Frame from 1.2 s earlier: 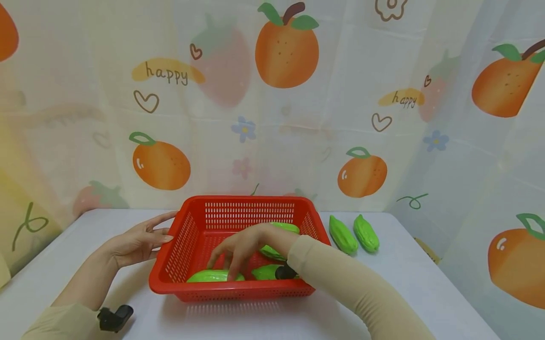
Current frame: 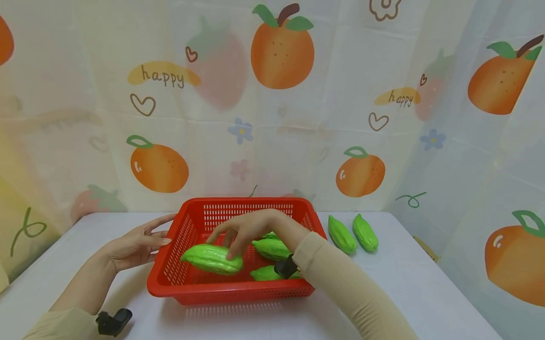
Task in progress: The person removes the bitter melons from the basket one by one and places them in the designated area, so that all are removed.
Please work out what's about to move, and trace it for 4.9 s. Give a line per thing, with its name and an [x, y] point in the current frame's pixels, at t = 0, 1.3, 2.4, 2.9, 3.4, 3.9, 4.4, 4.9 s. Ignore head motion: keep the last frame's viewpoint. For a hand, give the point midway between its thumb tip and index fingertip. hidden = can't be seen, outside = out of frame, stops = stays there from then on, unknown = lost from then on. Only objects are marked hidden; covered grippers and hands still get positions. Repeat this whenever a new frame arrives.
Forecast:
green bitter melon: [212, 259] [250, 217] [295, 201] [313, 197] [330, 195] [350, 199] [369, 204] [381, 214]
right hand: [213, 252] [250, 213] [295, 196] [313, 193] [332, 193] [351, 196] [369, 203] [380, 211]

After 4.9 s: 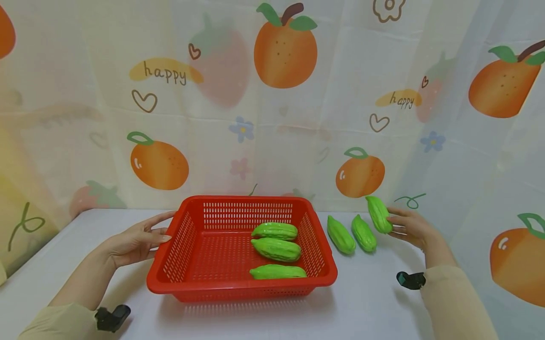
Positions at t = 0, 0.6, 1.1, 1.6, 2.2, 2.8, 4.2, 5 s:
green bitter melon: [380, 214] [386, 228] [387, 234] stops
right hand: [379, 212] [387, 227] [388, 232] [388, 232] [388, 232] [389, 232] [368, 181] [319, 166]

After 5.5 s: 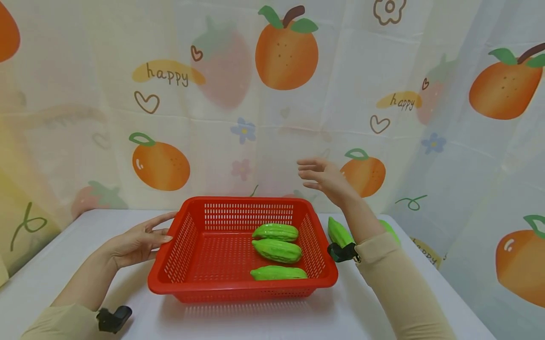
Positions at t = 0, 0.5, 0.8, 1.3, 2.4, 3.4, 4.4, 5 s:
green bitter melon: [276, 232] [276, 232] [276, 232] [276, 232] [276, 232] [276, 232] [271, 221] [268, 210]
right hand: [294, 168] [276, 176] [272, 182] [270, 195] [268, 224] [270, 229] [266, 214] [264, 203]

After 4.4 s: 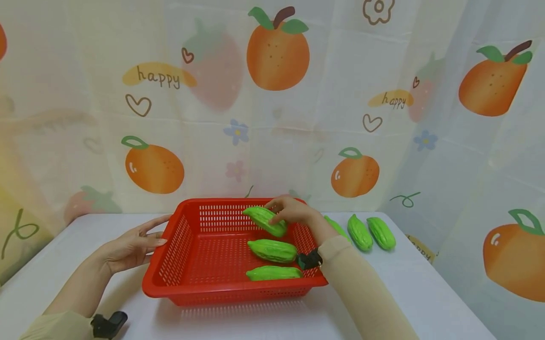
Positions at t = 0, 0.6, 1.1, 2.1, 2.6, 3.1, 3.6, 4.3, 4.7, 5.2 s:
green bitter melon: [266, 221] [262, 210] [260, 199] [275, 186] [293, 188] [317, 199] [333, 211] [352, 228] [356, 239] [361, 261]
right hand: [261, 214] [259, 203] [257, 194] [275, 181] [293, 184] [316, 192] [332, 204] [349, 222] [354, 231] [356, 248]

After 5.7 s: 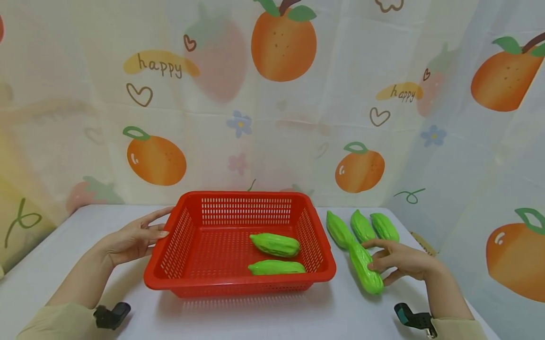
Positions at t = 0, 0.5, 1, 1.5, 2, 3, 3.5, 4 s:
green bitter melon: [365, 267] [364, 272] [364, 272] [363, 273] [358, 275] stops
right hand: [358, 255] [357, 259] [358, 259] [357, 259] [356, 258] [353, 230] [330, 206] [305, 190]

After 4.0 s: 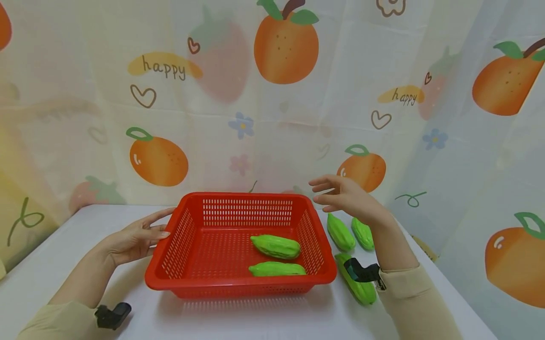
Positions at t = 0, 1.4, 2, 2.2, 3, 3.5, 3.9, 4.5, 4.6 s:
right hand: [306, 192] [261, 203] [262, 222] [264, 226] [266, 240] [269, 243] [268, 243] [265, 236] [263, 234]

